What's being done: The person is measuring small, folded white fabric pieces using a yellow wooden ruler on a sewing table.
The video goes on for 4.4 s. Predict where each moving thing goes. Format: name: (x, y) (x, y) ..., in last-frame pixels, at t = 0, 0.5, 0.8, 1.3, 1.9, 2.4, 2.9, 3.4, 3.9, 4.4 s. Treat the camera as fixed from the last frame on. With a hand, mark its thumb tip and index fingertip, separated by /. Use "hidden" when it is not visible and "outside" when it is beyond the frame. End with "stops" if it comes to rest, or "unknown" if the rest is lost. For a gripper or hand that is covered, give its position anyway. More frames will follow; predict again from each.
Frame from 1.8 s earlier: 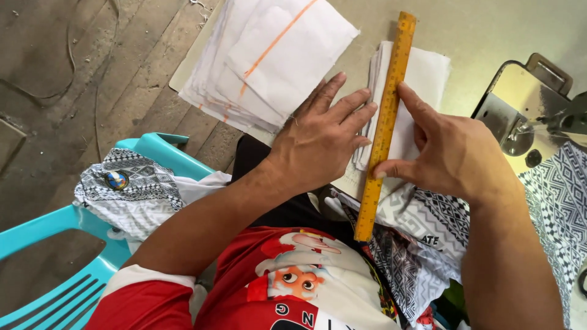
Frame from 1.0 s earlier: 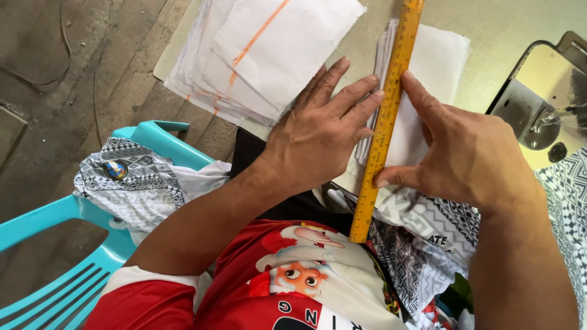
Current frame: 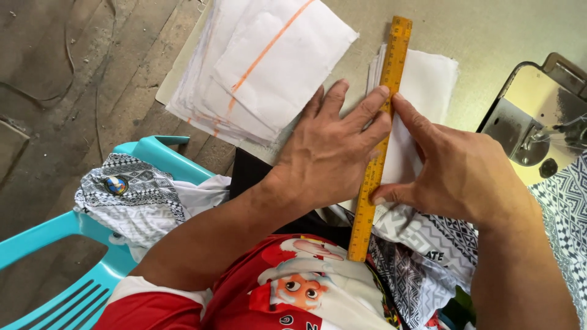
yellow wooden ruler: (380, 139) (377, 136) (376, 140) (374, 141) (377, 137) (378, 138) (375, 141) (374, 142) (375, 143) (452, 161)
orange tailor's chalk: hidden hidden (449, 168) (388, 140) (400, 157) (383, 176) (388, 216) (393, 257) (398, 296) hidden
white fabric piece: (420, 105) (420, 105) (420, 105) (420, 105) (420, 105) (420, 105) (420, 105) (420, 105) (420, 105) (433, 140)
left hand: (379, 161)/(388, 112) (376, 129)/(375, 117) (365, 131)/(368, 124) (373, 152)/(369, 119) (356, 133)/(368, 120) (363, 131)/(372, 122) (370, 141)/(363, 122) (367, 136)/(361, 118) (383, 145)/(380, 106) (395, 181)/(422, 152)
right hand: (374, 205)/(399, 92) (370, 201)/(397, 92) (410, 179)/(414, 110) (394, 156)/(391, 130) (405, 165)/(402, 155) (389, 179)/(384, 181) (399, 79)/(402, 76) (400, 75)/(405, 76) (403, 287)/(390, 286) (433, 276)/(408, 271)

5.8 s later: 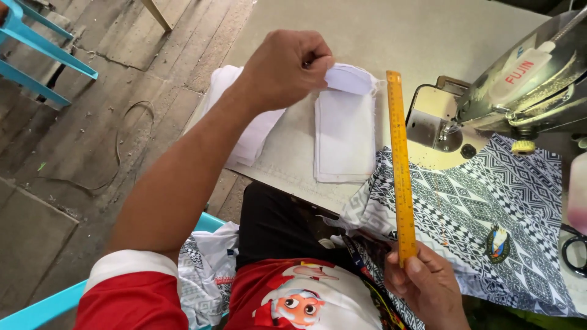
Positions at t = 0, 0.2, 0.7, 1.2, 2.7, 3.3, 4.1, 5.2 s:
yellow wooden ruler: (401, 168) (403, 168) (399, 165) (383, 168) (388, 176) (392, 177) (393, 177) (385, 175)
white fabric piece: (349, 81) (350, 135) (323, 22) hidden hidden hidden hidden hidden
left hand: (326, 68)/(320, 80) (335, 110)/(333, 125) (270, 2)/(274, 7) (261, 140)/(260, 127) (327, 172)/(328, 169) (323, 167)/(323, 171) (310, 156)/(333, 160) (328, 162)/(337, 163)
right hand: (412, 261)/(391, 260) (413, 260)/(393, 258) (407, 262)/(388, 261) (395, 254)/(378, 259) (400, 259)/(381, 262) (405, 261)/(386, 264) (405, 263)/(388, 266) (392, 259)/(375, 262)

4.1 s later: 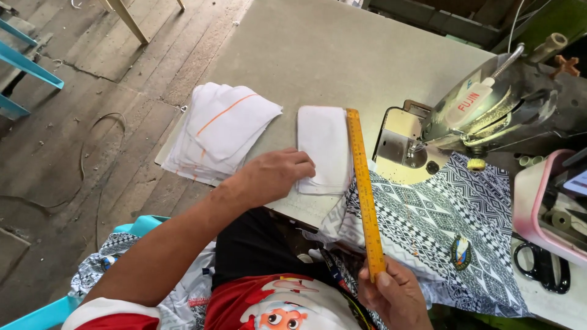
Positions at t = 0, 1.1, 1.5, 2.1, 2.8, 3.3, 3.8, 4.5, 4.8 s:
yellow wooden ruler: (365, 192) (358, 191) (346, 186) (353, 184) (341, 188) (342, 185) (341, 188) (341, 183) (341, 182)
left hand: (288, 173)/(310, 177) (304, 179)/(314, 180) (308, 184)/(315, 176) (307, 182)/(315, 183) (310, 171)/(316, 173) (351, 243)/(371, 226) unknown
right hand: (378, 275)/(363, 278) (366, 272)/(350, 275) (357, 272)/(344, 277) (362, 271)/(349, 273) (348, 267)/(335, 272) (351, 272)/(338, 277) (352, 266)/(339, 274) stops

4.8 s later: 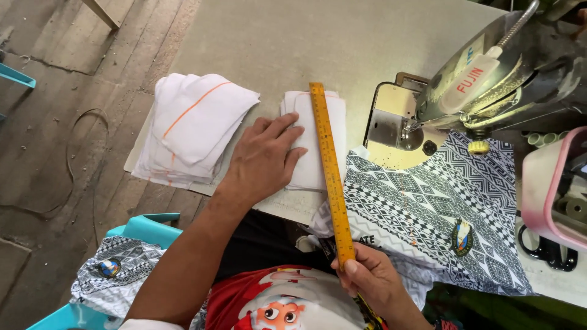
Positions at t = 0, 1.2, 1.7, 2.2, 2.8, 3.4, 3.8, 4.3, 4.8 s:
left hand: (303, 150)/(302, 129) (311, 167)/(315, 144) outside/(377, 328) unknown

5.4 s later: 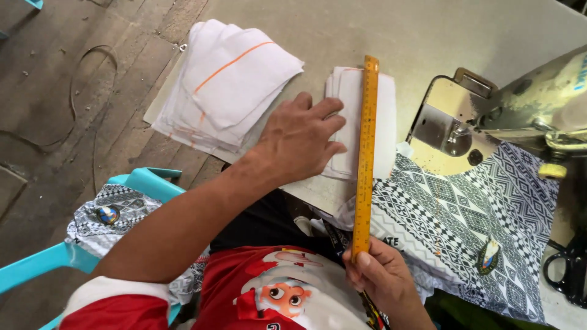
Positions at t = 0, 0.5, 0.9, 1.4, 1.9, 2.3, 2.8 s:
yellow wooden ruler: (366, 158) (360, 150) (359, 151) (360, 150) (359, 148) (354, 153) (351, 159)
left hand: (343, 150)/(337, 126) (342, 149)/(341, 124) (343, 107)/(347, 94) (347, 65)/(348, 70) (332, 96)/(341, 92) (337, 146)/(332, 132) (336, 146)/(342, 129)
right hand: (361, 256)/(344, 259) (369, 207)/(387, 148) (350, 166)/(371, 99) (354, 167)/(372, 99) (352, 167)/(371, 98) (350, 162)/(364, 99) (351, 182)/(362, 104)

